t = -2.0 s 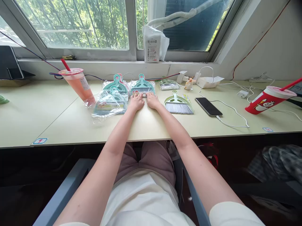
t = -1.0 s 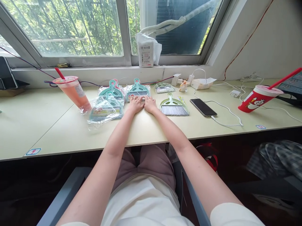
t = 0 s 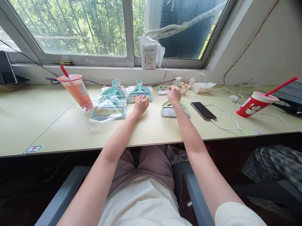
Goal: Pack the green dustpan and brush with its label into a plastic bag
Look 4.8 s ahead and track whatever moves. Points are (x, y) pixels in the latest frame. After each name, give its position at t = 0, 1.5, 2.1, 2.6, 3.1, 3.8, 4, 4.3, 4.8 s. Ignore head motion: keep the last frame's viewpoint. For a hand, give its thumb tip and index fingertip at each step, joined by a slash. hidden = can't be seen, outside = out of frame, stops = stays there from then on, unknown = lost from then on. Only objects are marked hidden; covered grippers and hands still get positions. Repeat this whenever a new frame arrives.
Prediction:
green dustpan and brush set: (174, 109) (154, 99) (154, 99) (153, 99) (152, 99) (153, 97) (153, 96) (152, 94) (153, 92)
colorful paper label: hidden hidden (172, 112) (167, 118) (160, 108) (156, 103) (156, 102) (155, 101) (157, 97)
left hand: (148, 102)/(149, 101) (148, 97)/(148, 98) (148, 95)/(149, 98) (149, 96)/(148, 97) (149, 97)/(148, 97) (152, 103)/(149, 96) (151, 103)/(148, 96) (150, 101)/(146, 93) (151, 99)/(146, 89)

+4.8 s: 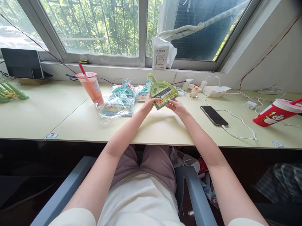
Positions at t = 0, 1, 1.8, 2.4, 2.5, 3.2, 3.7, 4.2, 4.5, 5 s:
green dustpan and brush set: (161, 92) (164, 94) (169, 88) (163, 101) (161, 102) (163, 89) stops
colorful paper label: (165, 98) (167, 96) (174, 92) (168, 101) (166, 102) (167, 94) stops
clear plastic bag: (114, 108) hidden (140, 90) (143, 89) (146, 90) (153, 76) (158, 78) (161, 83) (165, 85) (165, 86)
right hand: (166, 100)/(168, 98) (169, 99)/(171, 97) (176, 95)/(177, 93) (171, 103)/(171, 100) (169, 103)/(169, 101) (167, 97)/(169, 96) (168, 96)/(170, 96) (167, 96)/(169, 96) (169, 97)/(172, 95) (169, 99)/(171, 96)

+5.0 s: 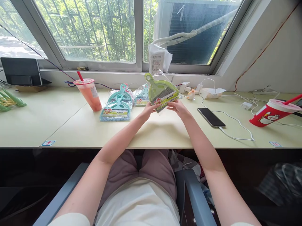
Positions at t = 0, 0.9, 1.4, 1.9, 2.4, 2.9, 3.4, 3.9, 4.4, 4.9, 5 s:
right hand: (167, 103)/(168, 99) (176, 93)/(172, 100) (166, 99)/(168, 98) (166, 102)/(169, 98) (167, 99)/(171, 94) (166, 101)/(170, 97) (167, 102)/(171, 97) stops

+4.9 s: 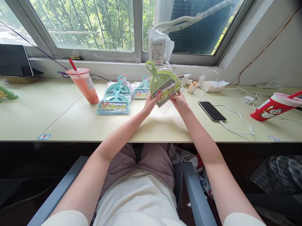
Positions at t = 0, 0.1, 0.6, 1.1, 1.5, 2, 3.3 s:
left hand: (162, 93)/(158, 88) (162, 94)/(159, 88) (162, 93)/(160, 90) (164, 95)/(161, 89) (163, 95)/(161, 90) (161, 95)/(158, 90) (162, 97)/(159, 94)

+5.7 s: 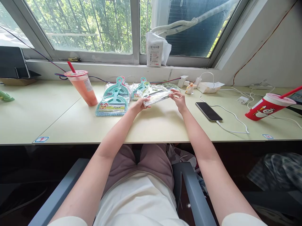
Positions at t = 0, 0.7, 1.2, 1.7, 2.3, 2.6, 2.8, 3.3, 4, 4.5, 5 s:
green dustpan and brush set: (153, 93) (155, 93) (158, 93) (161, 89) (157, 89) (158, 88) (157, 88) (157, 89) (155, 91) (155, 91) (160, 92)
clear plastic bag: (155, 94) (156, 94) (158, 94) (161, 90) (157, 90) (158, 89) (157, 89) (157, 90) (155, 91) (155, 91) (160, 92)
left hand: (150, 100)/(149, 98) (153, 101)/(152, 100) (154, 99)/(154, 98) (156, 98)/(152, 91) (148, 96)/(148, 95) (153, 95)/(148, 94) (156, 98)/(146, 94) (156, 100)/(145, 94) (149, 96)/(146, 96) (147, 96)/(145, 97) (151, 98)/(150, 97)
right hand: (168, 95)/(170, 95) (168, 95)/(169, 96) (168, 97)/(168, 96) (170, 95)/(171, 93) (166, 95)/(167, 94) (161, 98)/(167, 94) (160, 98)/(167, 94) (157, 97)/(168, 93) (161, 98)/(163, 96) (163, 98)/(164, 97) (167, 98)/(168, 97)

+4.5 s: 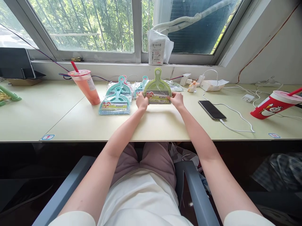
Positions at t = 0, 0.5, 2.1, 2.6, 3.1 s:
green dustpan and brush set: (157, 89) (162, 90) (152, 89) (176, 97) (175, 96)
colorful paper label: (157, 97) (161, 97) (153, 94) (175, 100) (174, 98)
clear plastic bag: (157, 90) (162, 91) (153, 89) (175, 96) (174, 96)
left hand: (149, 94)/(147, 95) (153, 97)/(152, 96) (144, 101)/(145, 101) (145, 102)/(145, 97) (146, 101)/(146, 96)
right hand: (165, 96)/(166, 95) (169, 97)/(170, 96) (159, 97)/(160, 92) (185, 103)/(186, 100) unknown

